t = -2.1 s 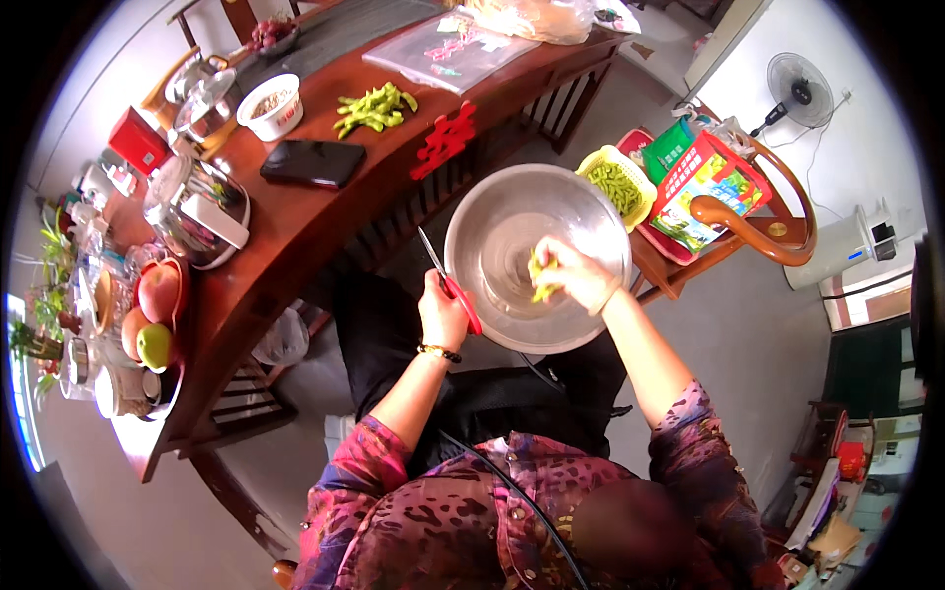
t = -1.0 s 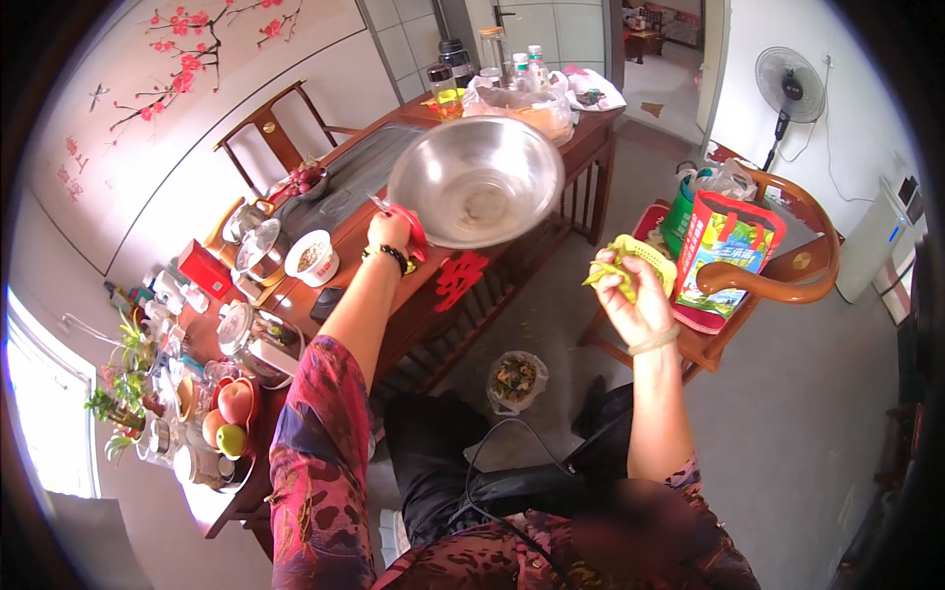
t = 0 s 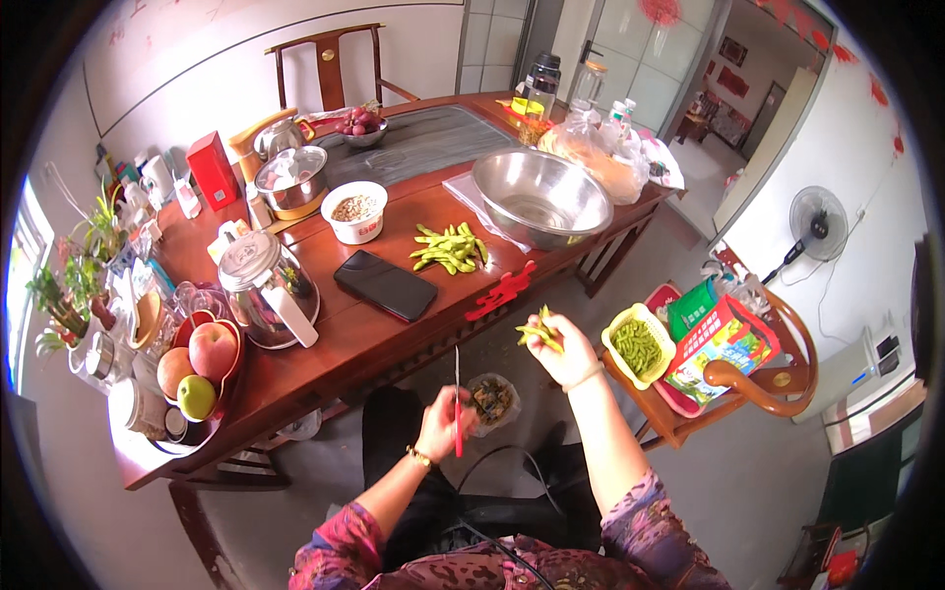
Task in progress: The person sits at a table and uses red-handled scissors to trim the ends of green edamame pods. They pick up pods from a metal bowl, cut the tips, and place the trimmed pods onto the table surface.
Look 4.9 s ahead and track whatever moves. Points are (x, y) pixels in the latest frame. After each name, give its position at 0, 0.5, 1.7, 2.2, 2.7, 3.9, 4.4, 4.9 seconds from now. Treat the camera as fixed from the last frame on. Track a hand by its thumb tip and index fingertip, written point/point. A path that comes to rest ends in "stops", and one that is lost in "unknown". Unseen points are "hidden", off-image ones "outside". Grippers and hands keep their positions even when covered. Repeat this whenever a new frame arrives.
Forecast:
red-handled scissors: (458, 407) (460, 439) (448, 431) (445, 430) (430, 431) (491, 432) (483, 427) (504, 414)
handful of green edamame pods: (540, 332) (467, 229) (466, 237) (478, 205) (544, 302) (560, 415) (554, 405) (544, 398)
left hand: (473, 410)/(467, 396) (468, 446)/(469, 430) (459, 436)/(459, 422) (455, 435)/(455, 421) (444, 434)/(442, 420) (507, 438)/(505, 423) (498, 432)/(495, 417) (508, 426)/(508, 407)
right hand: (550, 317)/(545, 313) (465, 230)/(469, 220) (465, 238)/(468, 227) (483, 202)/(487, 196) (552, 301)/(542, 293) (568, 399)/(563, 400) (555, 388)/(548, 383) (544, 383)/(538, 380)

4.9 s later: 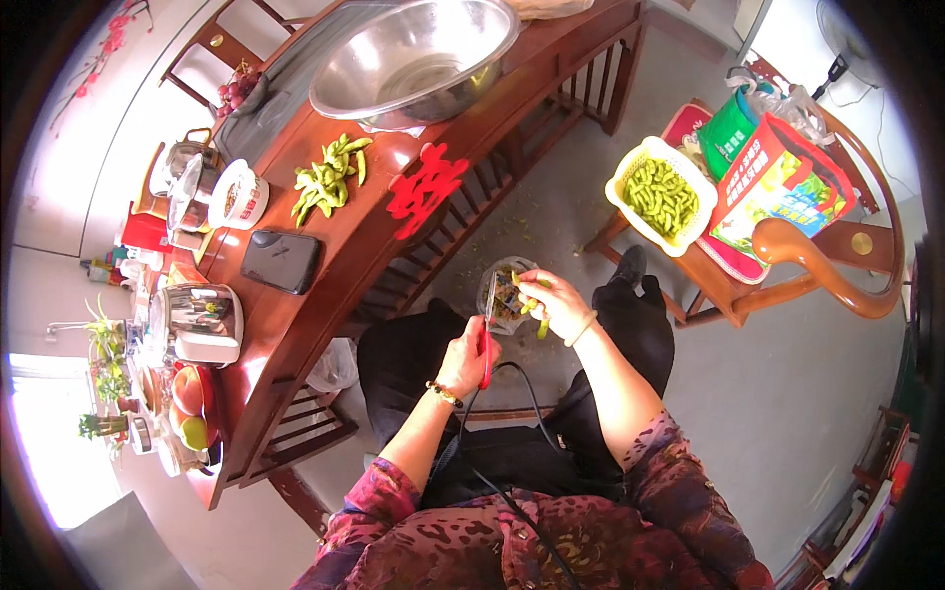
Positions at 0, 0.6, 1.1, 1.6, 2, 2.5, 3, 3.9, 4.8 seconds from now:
handful of green edamame pods: (532, 302) (525, 309) (518, 303) (510, 306) (510, 306) (505, 309) (507, 311) (518, 315) (523, 318)
right hand: (527, 284)/(520, 281) (513, 300)/(513, 302) (514, 294)/(515, 296) (507, 301)/(507, 304) (510, 295)/(510, 298) (506, 300)/(506, 303) (505, 299)/(505, 301) (509, 303)/(510, 301) (510, 315)/(513, 312)

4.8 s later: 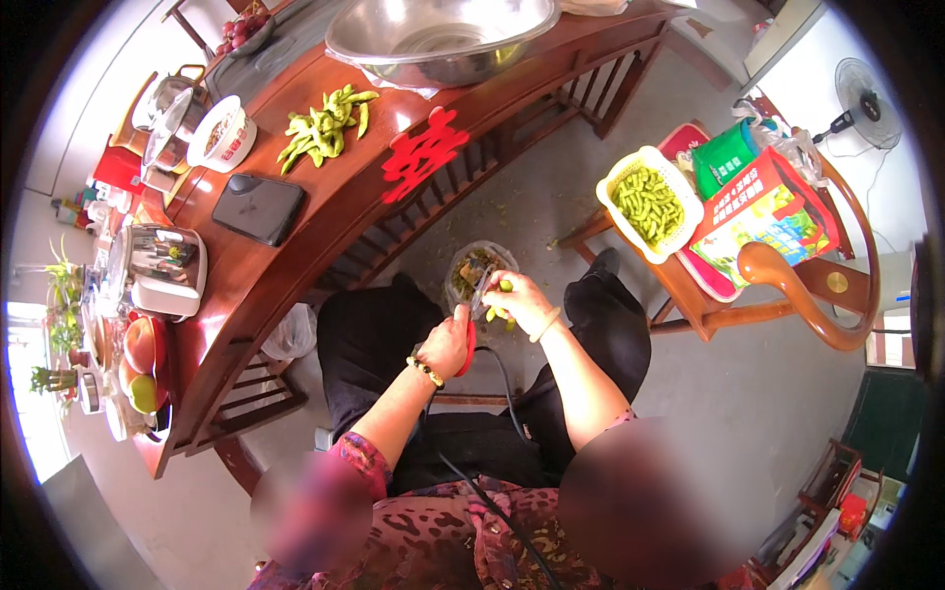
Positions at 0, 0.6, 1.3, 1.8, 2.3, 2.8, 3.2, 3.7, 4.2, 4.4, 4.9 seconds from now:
handful of green edamame pods: (499, 302) (553, 274) (521, 268) (499, 290) (494, 290) (489, 289) (489, 288) (490, 288) (486, 287) (496, 285) (503, 299)
left hand: (465, 333)/(460, 319) (461, 332)/(460, 315) (471, 330)/(468, 310) (479, 324)/(469, 292) (482, 324)/(466, 293) (482, 324)/(470, 304) (483, 324)/(470, 302) (479, 322)/(471, 300) (485, 322)/(475, 303) (483, 327)/(478, 311) (459, 325)/(454, 296)
right hand: (486, 297)/(489, 294) (560, 243)/(556, 239) (534, 241)/(528, 243) (502, 273)/(503, 264) (494, 281)/(501, 272) (491, 283)/(496, 275) (492, 284)/(496, 275) (497, 278)/(491, 266) (486, 277)/(483, 274) (492, 272)/(492, 270) (486, 292)/(482, 291)

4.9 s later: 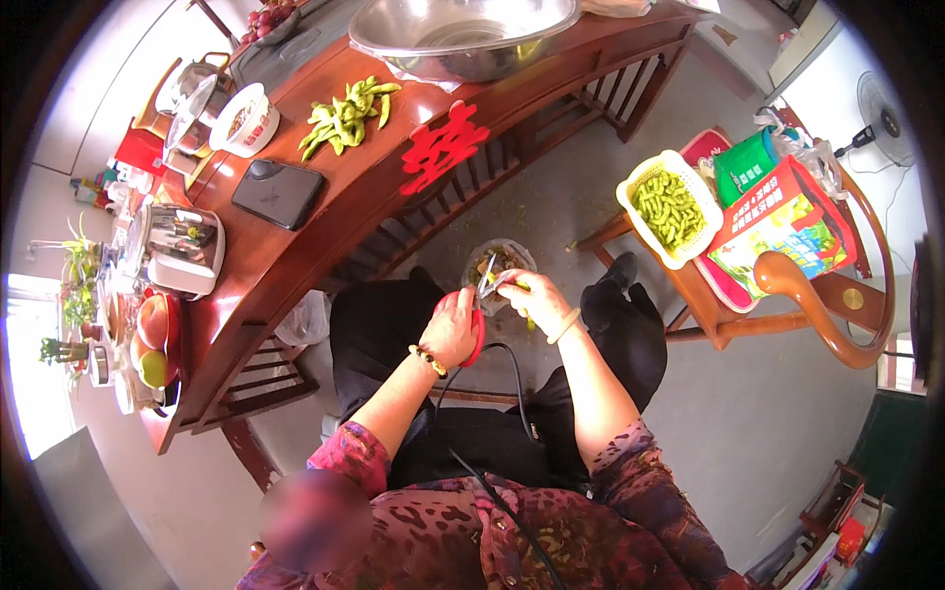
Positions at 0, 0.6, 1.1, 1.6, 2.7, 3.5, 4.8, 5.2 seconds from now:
red-handled scissors: (478, 304) (478, 306) (482, 311) (466, 322) (466, 289) (475, 305) (481, 311) (483, 307)
handful of green edamame pods: (518, 296) (517, 295) (523, 292) (635, 241) (545, 275) (502, 294) (518, 287) (510, 297)
left hand: (473, 320)/(470, 290) (476, 318)/(469, 301) (475, 328)/(472, 315) (467, 333)/(468, 315) (490, 299)/(480, 278) (474, 316)/(468, 287) (480, 330)/(475, 296) (485, 322)/(476, 295)
right hand: (501, 288)/(497, 287) (502, 295)/(500, 290) (507, 296)/(505, 288) (659, 224)/(647, 214) (547, 256)/(542, 249) (496, 287)/(494, 285) (521, 275)/(511, 271) (511, 284)/(504, 276)

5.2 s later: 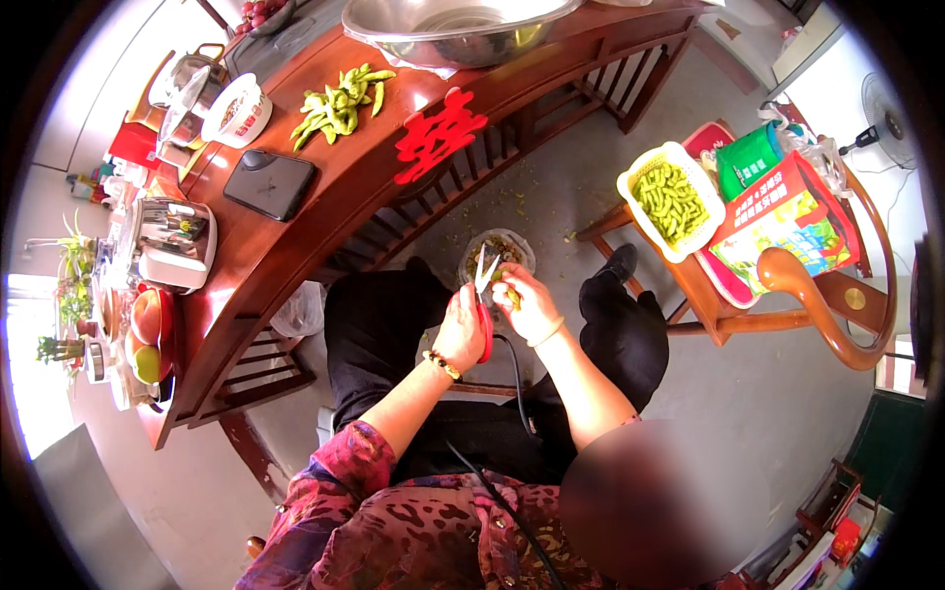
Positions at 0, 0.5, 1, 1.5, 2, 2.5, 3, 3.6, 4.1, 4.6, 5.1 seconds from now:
red-handled scissors: (480, 298) (479, 301) (479, 306) (467, 313) (473, 308) (470, 303) (473, 300) (474, 304) (475, 306) (466, 309) (475, 310)
handful of green edamame pods: (508, 288) (503, 289) (509, 290) (602, 245) (538, 265) (517, 273) (514, 273) (503, 284) (502, 286) (484, 284) (501, 284)
left hand: (481, 314)/(473, 285) (481, 318)/(473, 299) (479, 324)/(474, 307) (471, 330)/(467, 310) (476, 325)/(474, 305) (472, 322)/(473, 300) (468, 313)/(466, 289) (469, 322)/(467, 297) (468, 322)/(466, 308) (474, 327)/(477, 306) (481, 331)/(479, 309)
right hand: (509, 274)/(501, 267) (505, 274)/(502, 269) (511, 272)/(508, 268) (614, 225)/(606, 212) (545, 248)/(535, 234) (523, 259)/(510, 248) (505, 277)/(501, 268) (493, 292)/(491, 287) (495, 290)/(495, 292) (489, 287)/(485, 289) (497, 281)/(497, 280)

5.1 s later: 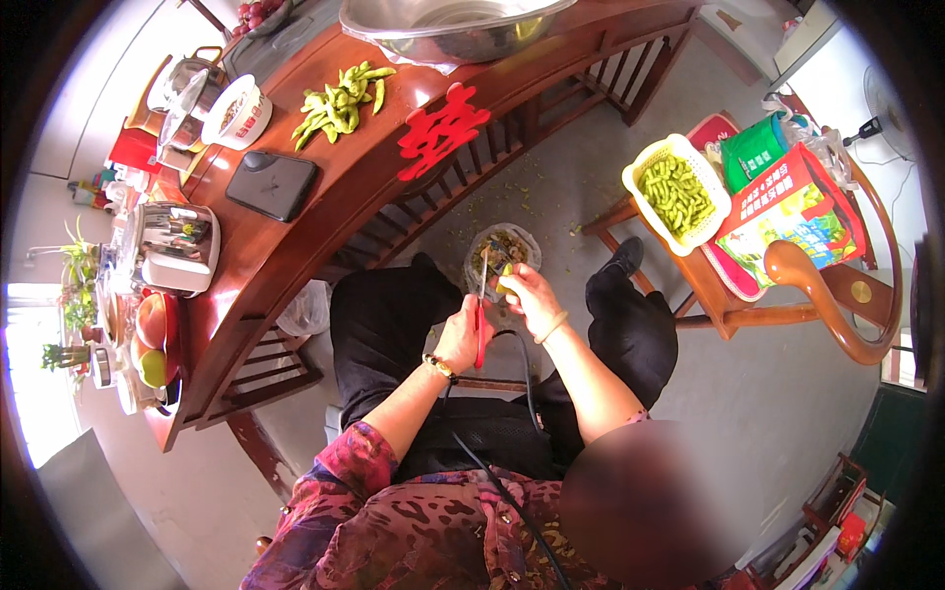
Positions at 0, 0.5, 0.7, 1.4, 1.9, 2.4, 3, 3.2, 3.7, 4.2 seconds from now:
handful of green edamame pods: (508, 280) (502, 300) (502, 300) (556, 241) (566, 229) (514, 277) (509, 284) (509, 284) (521, 286) (513, 288)
left hand: (488, 327)/(486, 305) (475, 319)/(471, 296) (474, 322)/(471, 306) (476, 330)/(475, 312) (478, 325)/(477, 303) (483, 314)/(478, 291) (477, 321)/(475, 307) (478, 321)/(475, 309) (481, 324)/(478, 297) (483, 316)/(477, 287)
right hand: (503, 277)/(504, 276) (496, 294)/(498, 291) (496, 296)/(497, 292) (571, 245)/(564, 243) (574, 234)/(564, 224) (503, 286)/(507, 278) (498, 292)/(504, 286) (498, 293)/(504, 287) (515, 271)/(510, 268) (517, 272)/(513, 275)

